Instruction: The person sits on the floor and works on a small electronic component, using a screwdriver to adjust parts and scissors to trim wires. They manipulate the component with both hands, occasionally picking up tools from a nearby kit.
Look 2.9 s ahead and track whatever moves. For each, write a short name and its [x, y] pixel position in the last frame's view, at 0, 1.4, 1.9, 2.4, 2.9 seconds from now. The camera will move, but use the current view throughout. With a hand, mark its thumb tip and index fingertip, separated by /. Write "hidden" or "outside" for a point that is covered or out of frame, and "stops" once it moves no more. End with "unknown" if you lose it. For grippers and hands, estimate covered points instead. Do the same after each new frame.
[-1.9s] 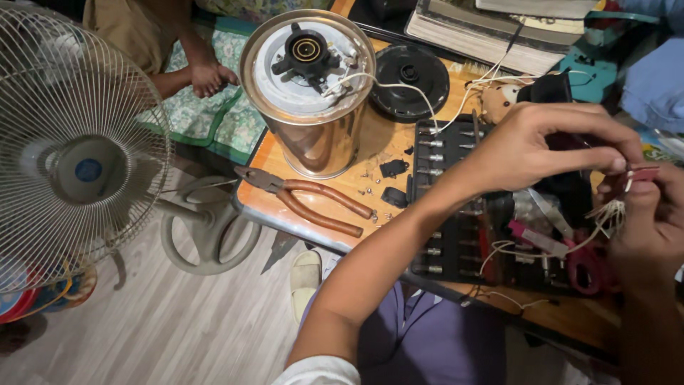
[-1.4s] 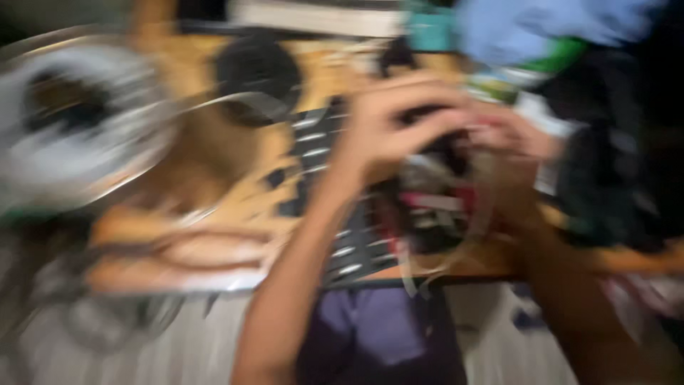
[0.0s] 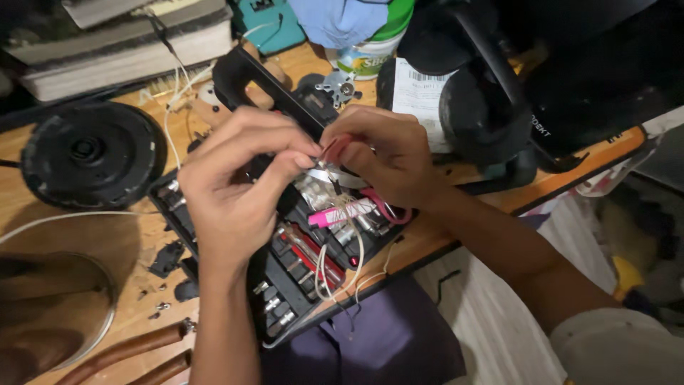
pink utility knife: [340, 147] [343, 139] [331, 126] stops
frayed white wire bundle: [342, 201] [343, 195] [335, 174] [345, 172] [345, 175]
left hand: [309, 151]/[305, 151] [305, 145]/[302, 142] [293, 134]/[295, 135] [290, 134]/[293, 140] [288, 137]/[295, 142]
right hand: [344, 146]/[332, 143] [345, 138]/[337, 136] [337, 130]/[327, 128] [344, 129]/[335, 128] [348, 122]/[343, 126]

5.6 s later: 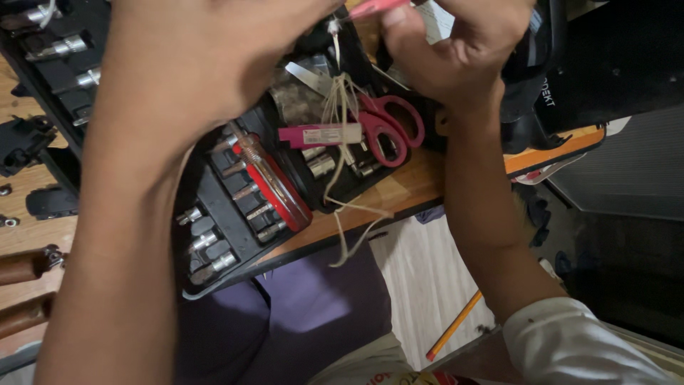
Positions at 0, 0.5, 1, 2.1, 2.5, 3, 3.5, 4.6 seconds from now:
pink utility knife: [378, 6] outside [391, 2] [395, 59] [403, 38] [416, 9] [434, 17] [452, 32]
frayed white wire bundle: [341, 86] [346, 73] [345, 63] [376, 71] [373, 55] [369, 65] [375, 73] [390, 59]
left hand: [238, 26]/outside [260, 9]/outside outside/[300, 1] outside/[326, 3] outside/[297, 16] [336, 8]/[325, 3] [333, 37]/[342, 9] [345, 27]/[339, 11]
right hand: [406, 5]/outside [366, 26]/[386, 5] [360, 6]/[371, 17] [394, 5]/[390, 29] outside/[388, 9] [375, 13]/[382, 20] [377, 27]/[387, 29] [421, 13]/[426, 39]

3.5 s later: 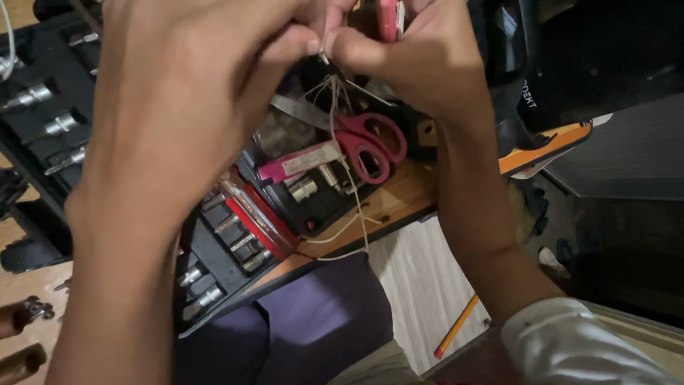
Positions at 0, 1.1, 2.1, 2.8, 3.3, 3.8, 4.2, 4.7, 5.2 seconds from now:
pink utility knife: [388, 20] [408, 34] [419, 20] [410, 17] [428, 15] [441, 11] [428, 13] [407, 7] [416, 16]
frayed white wire bundle: [333, 82] [347, 67] [334, 69] [343, 77] [366, 83] [356, 74] [347, 75] [356, 78] [357, 69]
left hand: [282, 51]/[286, 23] [292, 41]/[284, 25] [282, 4]/[271, 5] [294, 24]/[306, 11] [287, 27]/[301, 10] [276, 24]/outside [281, 45]/[272, 2] [281, 47]/[270, 12] [276, 39]/[263, 9]
right hand: [333, 34]/[343, 36] [375, 17]/[384, 43] [339, 15]/[345, 13] [349, 20]/[351, 14] [370, 15]/outside [362, 10]/[371, 2] [349, 18]/[359, 13] [357, 12]/[362, 40] outside/[352, 13]

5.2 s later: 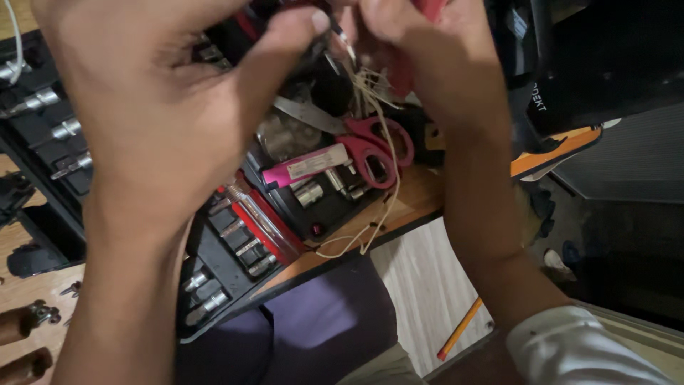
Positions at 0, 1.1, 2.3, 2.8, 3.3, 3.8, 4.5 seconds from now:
pink utility knife: [419, 27] [421, 33] [397, 27] [387, 18] [361, 22] [382, 26] [392, 54]
frayed white wire bundle: [360, 81] [368, 90] [332, 69] [313, 73] [315, 78] [328, 101] [349, 102]
left hand: [281, 53]/[269, 24] [274, 46]/[263, 29] [249, 9]/[239, 18] [264, 1]/[253, 7] [284, 6]/[268, 5] [297, 30]/[288, 27] [314, 39]/[305, 39]
right hand: [375, 10]/[355, 24] [331, 38]/[355, 32] [323, 28]/[327, 17] [320, 25]/[332, 30] [324, 40]/[329, 16] [315, 40]/[336, 23] [350, 52]/[339, 46]

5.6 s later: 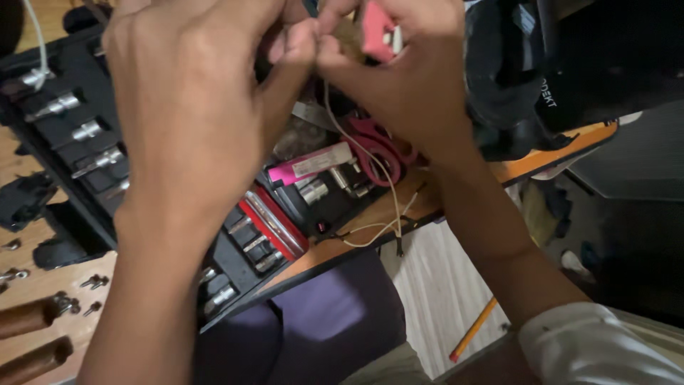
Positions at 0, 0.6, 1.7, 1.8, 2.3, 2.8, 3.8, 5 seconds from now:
pink utility knife: [377, 32] [374, 36] hidden hidden outside [347, 12] [330, 5] outside
frayed white wire bundle: [327, 96] [326, 100] [315, 69] [300, 63] [297, 61] [299, 73] stops
left hand: [276, 55]/[277, 46] [307, 50]/[290, 54] outside outside outside [253, 3]/[240, 3] [257, 10]/[240, 10] [247, 8]/[226, 12]
right hand: [316, 41]/[340, 24] [314, 56]/[325, 48] outside outside [296, 6]/outside [296, 29]/[297, 15] [272, 27]/[286, 22] [330, 10]/[330, 4]

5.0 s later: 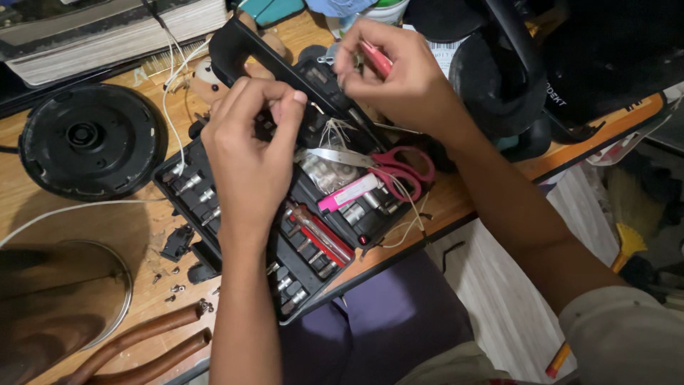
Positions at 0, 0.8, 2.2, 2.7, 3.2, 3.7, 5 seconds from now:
pink utility knife: [376, 60] [361, 74] [367, 71] [367, 76] [357, 79] [348, 94] [366, 79]
left hand: [297, 94]/[286, 99] [290, 97]/[284, 86] [276, 101]/[274, 106] [290, 91]/[287, 82] [309, 100]/[307, 95] [314, 106]/[309, 97] [298, 94]/[295, 86]
right hand: [348, 75]/[347, 71] [321, 96]/[317, 93] [320, 95]/[325, 90] [321, 95]/[320, 93] [317, 106]/[323, 98] [316, 107]/[328, 95] [323, 100]/[324, 95]

